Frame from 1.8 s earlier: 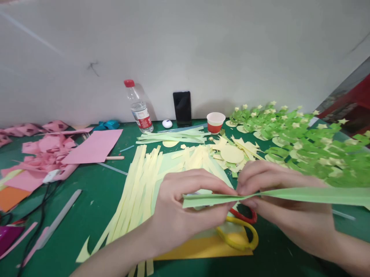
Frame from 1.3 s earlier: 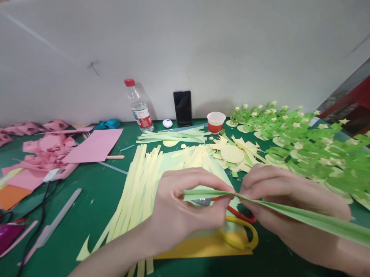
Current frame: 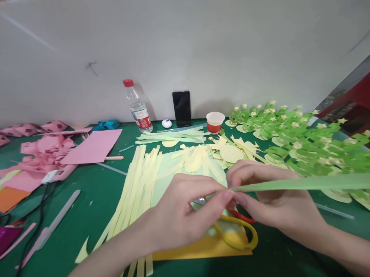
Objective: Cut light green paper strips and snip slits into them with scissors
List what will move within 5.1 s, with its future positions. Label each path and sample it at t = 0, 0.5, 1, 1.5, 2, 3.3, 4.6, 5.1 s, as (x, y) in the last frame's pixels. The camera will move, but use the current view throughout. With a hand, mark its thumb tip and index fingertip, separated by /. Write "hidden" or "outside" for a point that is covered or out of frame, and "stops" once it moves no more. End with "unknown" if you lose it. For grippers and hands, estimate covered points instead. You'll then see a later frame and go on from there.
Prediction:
light green paper strip: (292, 184) (283, 160) (287, 184) (278, 147) (285, 170) (241, 172) (262, 157) (253, 171)
left hand: (231, 193)/(235, 221) (210, 181)/(211, 219) (223, 190)/(215, 223) (198, 174)/(200, 207) (226, 196)/(227, 218) (219, 189)/(222, 220) (219, 188)/(218, 217) (223, 193)/(212, 225)
right hand: (228, 189)/(238, 201) (236, 187)/(243, 186) (237, 185)/(245, 196) (272, 153)/(270, 158) (232, 193)/(234, 199) (274, 148)/(276, 153) (243, 170)/(246, 173) (229, 195)/(229, 201)

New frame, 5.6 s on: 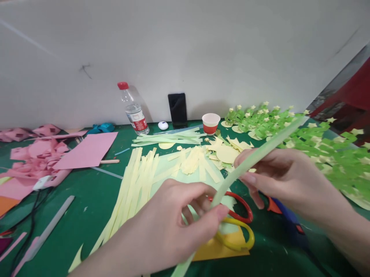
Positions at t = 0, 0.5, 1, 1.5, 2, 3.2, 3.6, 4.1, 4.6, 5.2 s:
light green paper strip: (237, 174) (227, 185) (230, 189) (220, 187) (225, 188) (228, 179) (231, 183) (230, 180) (230, 176) (232, 185)
left hand: (223, 203)/(214, 233) (217, 196)/(209, 234) (219, 200)/(210, 237) (213, 196)/(206, 237) (219, 200)/(211, 237) (219, 191)/(207, 229) (222, 192)/(204, 229) (218, 198)/(203, 234) (217, 197)/(214, 232) (220, 201)/(215, 237)
right hand: (233, 181)/(233, 180) (227, 191)/(230, 194) (219, 199)/(224, 210) (254, 147)/(256, 153) (230, 187)/(230, 190) (224, 190)/(227, 196) (222, 195)/(219, 205) (219, 195)/(218, 205) (234, 177)/(237, 180) (290, 108)/(290, 114)

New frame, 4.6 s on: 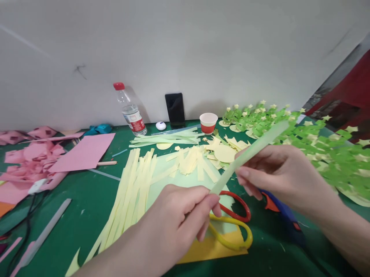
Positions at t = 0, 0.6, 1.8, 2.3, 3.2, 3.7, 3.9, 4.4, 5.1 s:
light green paper strip: (227, 175) (228, 185) (196, 173) (196, 163) (218, 183) (225, 193) (226, 194) (236, 209) (240, 205)
left hand: (214, 197)/(210, 233) (216, 201)/(212, 238) (213, 182)/(219, 186) (198, 169)/(199, 170) (203, 177)/(205, 179) (214, 188)/(215, 191) (196, 168)/(194, 170) (204, 177)/(205, 181) (214, 184)/(214, 190)
right hand: (230, 177)/(233, 180) (284, 107)/(285, 113) (218, 183)/(216, 196) (230, 193)/(240, 214) (217, 200)/(236, 219) (216, 197)/(235, 233) (219, 202)/(244, 242) (213, 194)/(229, 228) (213, 191)/(232, 221)

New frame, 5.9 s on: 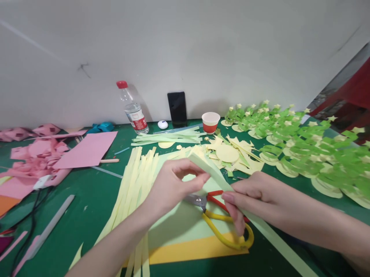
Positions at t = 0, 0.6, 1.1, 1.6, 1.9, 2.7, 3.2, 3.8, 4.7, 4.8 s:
light green paper strip: (243, 209) (246, 206) (242, 214) (238, 207) (240, 204) (225, 174) (223, 125) (218, 162) (235, 185) (234, 183)
left hand: (209, 178)/(212, 183) (206, 159)/(209, 163) (201, 164)/(211, 161) (205, 160)/(217, 163) (202, 158)/(213, 165) unknown
right hand: (215, 191)/(235, 227) (211, 183)/(224, 215) (205, 186)/(220, 205) (205, 182)/(217, 204) (207, 172)/(212, 197) (232, 191)/(250, 216) (292, 126)/(290, 145) (237, 164)/(243, 187) (223, 195)/(242, 218) (228, 193)/(242, 194)

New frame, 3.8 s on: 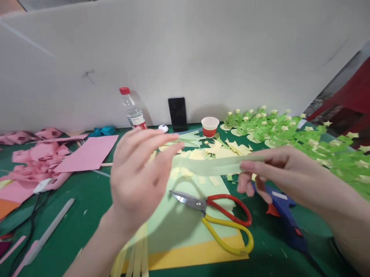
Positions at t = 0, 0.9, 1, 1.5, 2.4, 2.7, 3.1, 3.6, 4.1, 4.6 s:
light green paper strip: (217, 166) (232, 189) (232, 187) (227, 198) (227, 198) (222, 200) (199, 212) (204, 199) (227, 207) (237, 198)
left hand: (166, 153)/(180, 149) (218, 196)/(230, 201) (218, 197)/(230, 204) (220, 206)/(233, 215) (213, 198)/(225, 208) (212, 196)/(222, 210) (229, 210)/(235, 230) (212, 198)/(212, 214) (219, 206)/(219, 227) (207, 201)/(210, 217)
right hand: (235, 169)/(241, 191) (221, 198)/(239, 220) (226, 196)/(239, 197) (232, 198)/(227, 215) (245, 188)/(245, 205) (253, 180)/(249, 192) (226, 199)/(238, 231) (265, 152)/(260, 155) (234, 191)/(239, 212) (251, 186)/(253, 196)

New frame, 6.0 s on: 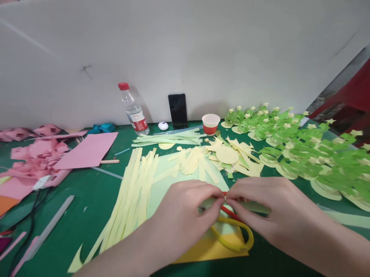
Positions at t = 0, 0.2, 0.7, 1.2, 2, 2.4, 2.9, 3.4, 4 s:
light green paper strip: (254, 206) (251, 205) (274, 187) (254, 203) (251, 188) (249, 182) (225, 169) (226, 174) (223, 191)
left hand: (219, 200)/(227, 206) (212, 196)/(217, 203) (177, 158)/(180, 164) (222, 195)/(225, 201) (205, 172)/(205, 169) (207, 182)/(210, 191) (189, 169)/(191, 180) (179, 163)/(174, 141) (221, 197)/(218, 202)
right hand: (233, 196)/(226, 211) (231, 194)/(225, 207) (254, 175)/(250, 193) (233, 190)/(230, 204) unknown

